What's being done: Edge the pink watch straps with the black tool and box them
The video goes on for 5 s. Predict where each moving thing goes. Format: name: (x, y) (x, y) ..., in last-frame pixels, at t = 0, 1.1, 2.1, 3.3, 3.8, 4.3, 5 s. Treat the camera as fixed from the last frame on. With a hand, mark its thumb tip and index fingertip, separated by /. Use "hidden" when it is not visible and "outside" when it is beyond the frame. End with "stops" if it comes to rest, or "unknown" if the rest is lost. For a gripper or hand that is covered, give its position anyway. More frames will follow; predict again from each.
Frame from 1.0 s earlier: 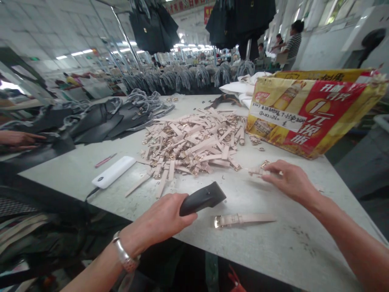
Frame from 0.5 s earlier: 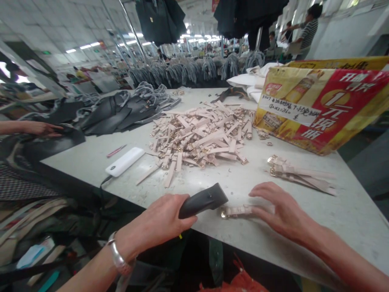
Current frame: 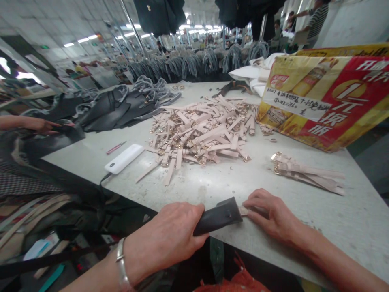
black electric trimmer: (217, 217) (224, 210) (205, 218) (213, 217) (211, 215) (218, 210) (220, 206)
left hand: (204, 231)/(199, 226) (214, 225)/(207, 222) (195, 239)/(188, 234) (201, 234)/(195, 231) (199, 231)/(194, 228) (206, 226)/(201, 222) (210, 220)/(204, 218)
right hand: (251, 214)/(243, 209) (255, 213)/(245, 209) (251, 219)/(240, 210) (243, 207)/(243, 213) (249, 205)/(249, 209) (251, 213)/(249, 213) (251, 213)/(251, 214)

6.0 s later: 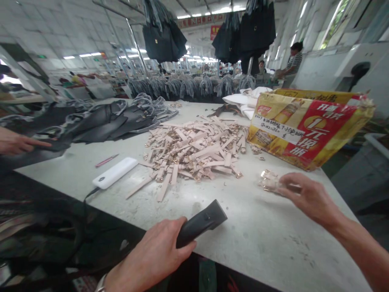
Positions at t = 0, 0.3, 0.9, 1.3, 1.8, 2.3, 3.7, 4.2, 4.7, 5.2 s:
black electric trimmer: (201, 223) (196, 230) (196, 232) (194, 230) (207, 229) (208, 231) (208, 220) (217, 214) (195, 225) (199, 239)
pink buckle strap: (281, 186) (283, 178) hidden hidden hidden hidden hidden hidden hidden hidden
pink buckle strap: hidden hidden (236, 191) (233, 225) (238, 226) (240, 227) (242, 225) (239, 226) (234, 232) (231, 232)
left hand: (190, 241)/(186, 238) (185, 250)/(180, 246) (186, 253)/(181, 248) (183, 252)/(178, 249) (196, 247)/(190, 243) (197, 248)/(190, 245) (200, 238)/(191, 238) (209, 231)/(202, 230) (184, 249)/(176, 249) (185, 260)/(181, 255)
right hand: (278, 189)/(278, 185) (278, 172)/(278, 171) (239, 192)/(238, 192) (232, 230)/(230, 227) (239, 232)/(234, 227) (242, 234)/(241, 231) (249, 231)/(240, 226) (243, 227)/(238, 224) (241, 232)/(237, 238) (234, 236)/(231, 238)

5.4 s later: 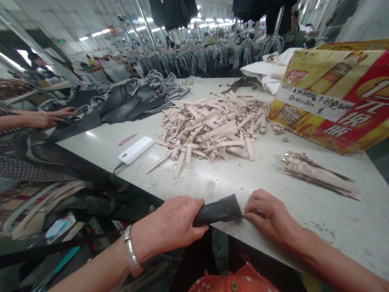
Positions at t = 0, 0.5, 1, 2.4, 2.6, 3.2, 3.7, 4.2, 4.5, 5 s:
black electric trimmer: (217, 211) (212, 209) (217, 206) (222, 190) (217, 192) (205, 197) (205, 198) (208, 200) (214, 201) (194, 196)
pink buckle strap: (250, 214) (247, 210) (254, 208) (254, 202) (255, 195) (321, 156) stops
pink buckle strap: hidden hidden hidden hidden hidden (232, 144) (243, 142) (258, 197) (253, 195) (241, 192)
left hand: (206, 225)/(201, 220) (199, 225)/(195, 220) (207, 220)/(202, 218) (212, 205)/(207, 202) (207, 206)/(203, 204) (196, 212)/(193, 210) (196, 214)/(193, 214) (198, 217)/(193, 216) (204, 217)/(198, 215) (187, 214)/(182, 216)
right hand: (248, 213)/(247, 218) (249, 205)/(250, 210) (252, 197)/(253, 203) (254, 206)/(245, 199) (260, 198)/(252, 190) (282, 147)/(285, 143) (266, 140)/(267, 136) (277, 211)/(263, 206) (252, 201)/(249, 192) (240, 199)/(229, 192)

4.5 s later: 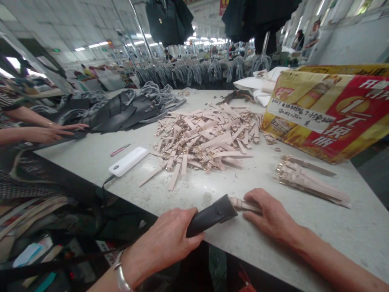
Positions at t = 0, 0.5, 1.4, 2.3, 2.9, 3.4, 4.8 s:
black electric trimmer: (211, 215) (190, 211) (215, 220) (218, 221) (221, 222) (222, 225) (223, 218)
pink buckle strap: (250, 206) (238, 204) (250, 221) (249, 221) (252, 222) (254, 220) (253, 218)
left hand: (200, 234)/(194, 231) (183, 231)/(177, 234) (203, 235)/(200, 230) (206, 238)/(200, 234) (208, 240)/(202, 237) (208, 241)/(203, 238) (211, 234)/(204, 230)
right hand: (250, 213)/(246, 204) (237, 211)/(226, 204) (250, 225)/(245, 224) (252, 225)/(250, 226) (258, 226)/(256, 227) (253, 223)/(247, 225) (262, 223)/(251, 215)

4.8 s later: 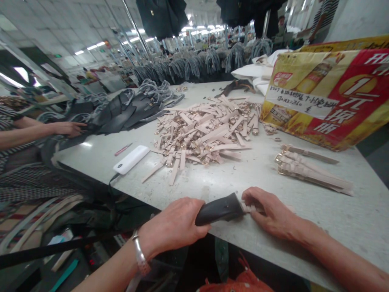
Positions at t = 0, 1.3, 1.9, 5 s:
black electric trimmer: (219, 209) (231, 205) (223, 202) hidden
pink buckle strap: (252, 208) (261, 206) (260, 206) hidden
left hand: (207, 225)/(201, 221) (220, 219)/(211, 217) (213, 218)/(205, 215) unknown

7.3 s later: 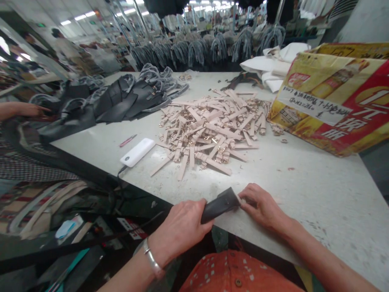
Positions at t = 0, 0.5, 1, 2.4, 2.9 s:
black electric trimmer: (219, 206) (221, 201) (225, 207) (222, 215) (220, 219)
pink buckle strap: (249, 201) (248, 200) (250, 202) (252, 214) (251, 213)
left hand: (209, 219)/(204, 217) (213, 214)/(208, 213) (214, 219)/(208, 217) (212, 230)/(207, 229) (210, 233)/(205, 231)
right hand: (242, 204)/(238, 203) (243, 205)/(237, 195) (247, 205)/(239, 184) (250, 216)/(250, 219) (251, 216)/(252, 219)

